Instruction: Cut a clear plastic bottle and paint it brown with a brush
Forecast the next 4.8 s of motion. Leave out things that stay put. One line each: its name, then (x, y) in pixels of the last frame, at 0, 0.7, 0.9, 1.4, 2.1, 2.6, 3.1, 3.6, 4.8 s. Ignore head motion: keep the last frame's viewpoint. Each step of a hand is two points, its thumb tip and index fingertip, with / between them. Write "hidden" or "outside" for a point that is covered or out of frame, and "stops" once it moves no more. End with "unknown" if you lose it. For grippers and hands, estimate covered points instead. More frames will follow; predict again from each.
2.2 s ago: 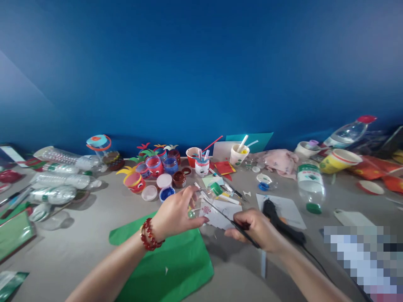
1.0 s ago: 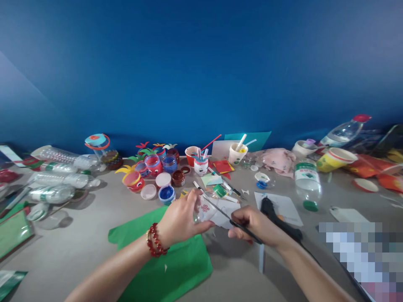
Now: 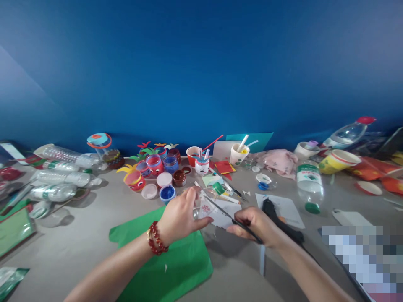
black-handled scissors: (234, 221) (235, 225) (234, 225) (233, 223) (233, 221) (233, 222) (234, 226) (237, 232) (234, 226)
left hand: (211, 219)/(201, 193) (211, 224)/(206, 199) (212, 223)/(205, 200) (213, 221)/(203, 198) (209, 218)/(199, 193) (212, 219)/(201, 196) (210, 221)/(208, 204) (210, 229)/(212, 202) (211, 218)/(215, 207)
right hand: (225, 228)/(248, 230) (226, 238)/(250, 232) (225, 240)/(247, 232) (223, 236)/(248, 230) (222, 233)/(247, 230) (223, 233)/(246, 231) (224, 239)/(248, 233) (231, 251)/(249, 235) (230, 241)/(246, 236)

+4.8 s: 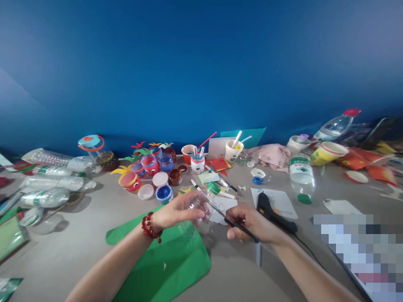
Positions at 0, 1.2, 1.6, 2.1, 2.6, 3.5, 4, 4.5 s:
left hand: (206, 214)/(210, 203) (206, 215)/(206, 202) (206, 216)/(207, 202) (205, 216)/(206, 200) (206, 214)/(205, 196) (205, 220)/(203, 198) (202, 212)/(203, 194) (205, 222)/(204, 204)
right hand: (225, 236)/(241, 230) (220, 233)/(241, 227) (222, 232)/(242, 228) (223, 232)/(244, 228) (222, 228)/(245, 224) (220, 233)/(244, 225) (220, 231)/(245, 224) (219, 236)/(242, 226)

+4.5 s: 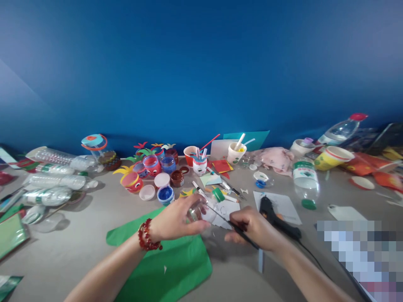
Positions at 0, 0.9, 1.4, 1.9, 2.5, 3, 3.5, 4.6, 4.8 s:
black-handled scissors: (231, 224) (231, 225) (232, 226) (232, 226) (231, 228) (232, 228) (250, 200) (247, 203) (233, 213)
clear plastic bottle: (199, 211) (201, 213) (202, 214) (202, 213) (202, 214) (201, 213) (223, 182) (214, 218) (207, 224)
left hand: (208, 226)/(207, 207) (210, 230)/(210, 209) (211, 236)/(213, 188) (211, 235)/(215, 191) (209, 236)/(214, 192) (210, 234)/(214, 193) (231, 198)/(238, 169) (220, 229)/(212, 195) (205, 241)/(200, 205)
right hand: (222, 241)/(245, 231) (221, 238)/(246, 232) (223, 238)/(247, 231) (223, 242)/(247, 233) (220, 243)/(245, 235) (221, 242)/(246, 237) (239, 206)/(258, 216) (239, 205)/(238, 213) (227, 218)/(225, 221)

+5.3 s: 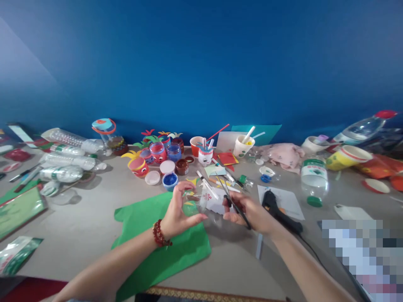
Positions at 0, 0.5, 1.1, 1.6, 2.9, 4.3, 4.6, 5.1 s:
black-handled scissors: (232, 202) (229, 204) (224, 209) (225, 210) (230, 208) stops
clear plastic bottle: (200, 204) (199, 195) (193, 203) (194, 205) (189, 201) (193, 201) stops
left hand: (206, 218)/(194, 188) (198, 206)/(194, 180) (206, 211)/(192, 184) (204, 212)/(195, 189) (203, 210)/(195, 187) (205, 217)/(199, 194) (201, 211)/(199, 193) (192, 200)/(200, 190)
right hand: (223, 216)/(227, 209) (220, 218)/(229, 211) (221, 216)/(235, 217) (220, 215)/(238, 219) (226, 211)/(247, 218) stops

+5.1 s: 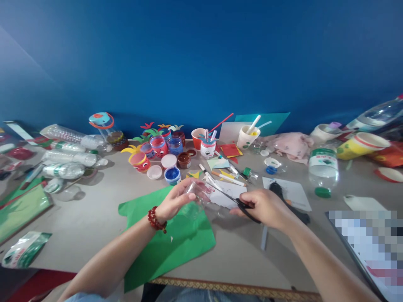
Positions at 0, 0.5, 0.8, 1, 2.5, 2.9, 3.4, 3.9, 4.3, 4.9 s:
clear plastic bottle: (198, 196) (200, 193) (199, 195) (199, 195) (198, 205) (202, 210) (201, 190) (201, 194) stops
left hand: (195, 195)/(203, 185) (208, 206)/(200, 181) (206, 209)/(204, 185) (204, 209)/(203, 185) (193, 208)/(207, 191) (195, 214)/(211, 199) (199, 206)/(199, 177) (209, 209)/(205, 185) stops
right hand: (230, 209)/(255, 212) (231, 203)/(254, 212) (230, 208)/(254, 212) (231, 209)/(257, 214) (232, 214)/(257, 213) (231, 217)/(257, 215) (232, 203)/(255, 212) (232, 207)/(256, 213) stops

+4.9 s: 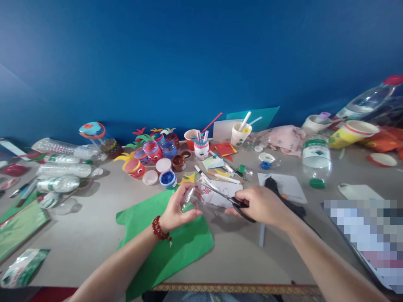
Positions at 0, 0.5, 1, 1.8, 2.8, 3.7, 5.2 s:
clear plastic bottle: (193, 198) (193, 198) (194, 207) (194, 206) (188, 194) (188, 191) (195, 197)
left hand: (201, 213)/(197, 188) (194, 212)/(197, 189) (194, 217)/(200, 193) (189, 215)/(198, 194) (187, 207)/(184, 182) (184, 201)/(185, 181) (199, 210)/(191, 184)
right hand: (227, 207)/(249, 211) (230, 206)/(255, 209) (228, 213)/(251, 211) (226, 216)/(247, 210) (223, 214)/(238, 215) (217, 214)/(232, 212) (221, 207)/(240, 207)

